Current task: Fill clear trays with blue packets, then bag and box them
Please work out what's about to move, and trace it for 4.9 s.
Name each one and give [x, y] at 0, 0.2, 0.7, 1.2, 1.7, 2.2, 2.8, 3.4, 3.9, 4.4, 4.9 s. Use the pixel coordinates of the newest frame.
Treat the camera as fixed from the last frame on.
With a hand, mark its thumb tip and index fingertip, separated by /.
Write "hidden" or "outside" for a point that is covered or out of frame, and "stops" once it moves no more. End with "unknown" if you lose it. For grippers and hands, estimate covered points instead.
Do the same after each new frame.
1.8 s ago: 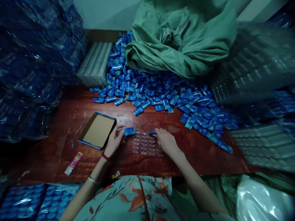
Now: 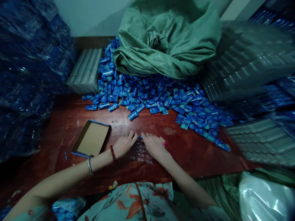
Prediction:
clear plastic tray: [139, 151] [138, 151] [138, 151] [132, 148] [132, 148] [132, 148] [135, 150] [133, 148] stops
blue packet: [135, 137] [134, 137] [131, 137] [128, 137] stops
blue packet: [133, 115] [133, 115] [133, 115] [133, 115] [125, 116] [123, 137] [132, 141] [129, 141] stops
blue packet: [154, 110] [154, 110] [154, 110] [154, 110] [145, 116] [147, 144] [140, 142] [139, 140] stops
blue packet: hidden hidden hidden hidden hidden hidden hidden hidden [122, 122] [128, 147] [130, 144]
blue packet: hidden hidden hidden hidden hidden [156, 115] [156, 115] [156, 114] [160, 128] [140, 146] [140, 145]
left hand: [129, 138]/[135, 135] [128, 138]/[135, 134] [132, 140]/[136, 136] [130, 124]/[130, 120] [126, 120]/[126, 115] [123, 138]/[120, 135] [130, 147]/[135, 144] [128, 115]/[128, 113] [118, 124]/[121, 122] [124, 150]/[127, 145] [131, 151]/[136, 147]
right hand: [144, 139]/[143, 138] [144, 139]/[142, 138] [145, 138]/[140, 136] [142, 128]/[139, 124] [146, 118]/[146, 114] [150, 147]/[148, 142] [142, 146]/[138, 143] [156, 119]/[157, 117] [159, 129]/[159, 127] [148, 148]/[141, 144] [138, 147]/[135, 146]

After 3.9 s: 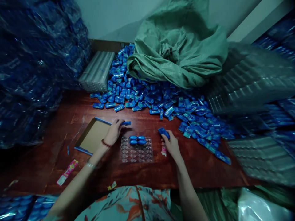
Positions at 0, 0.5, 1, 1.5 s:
blue packet: [126, 123] [131, 148] [132, 146] [133, 144]
blue packet: [164, 133] [143, 149] [142, 147] [142, 146]
left hand: [123, 124]/[126, 123] [127, 151]/[131, 146] [134, 152]/[139, 149] [138, 112]/[137, 108]
right hand: [162, 134]/[162, 132] [151, 152]/[144, 147] [142, 150]/[138, 148] [160, 118]/[161, 114]

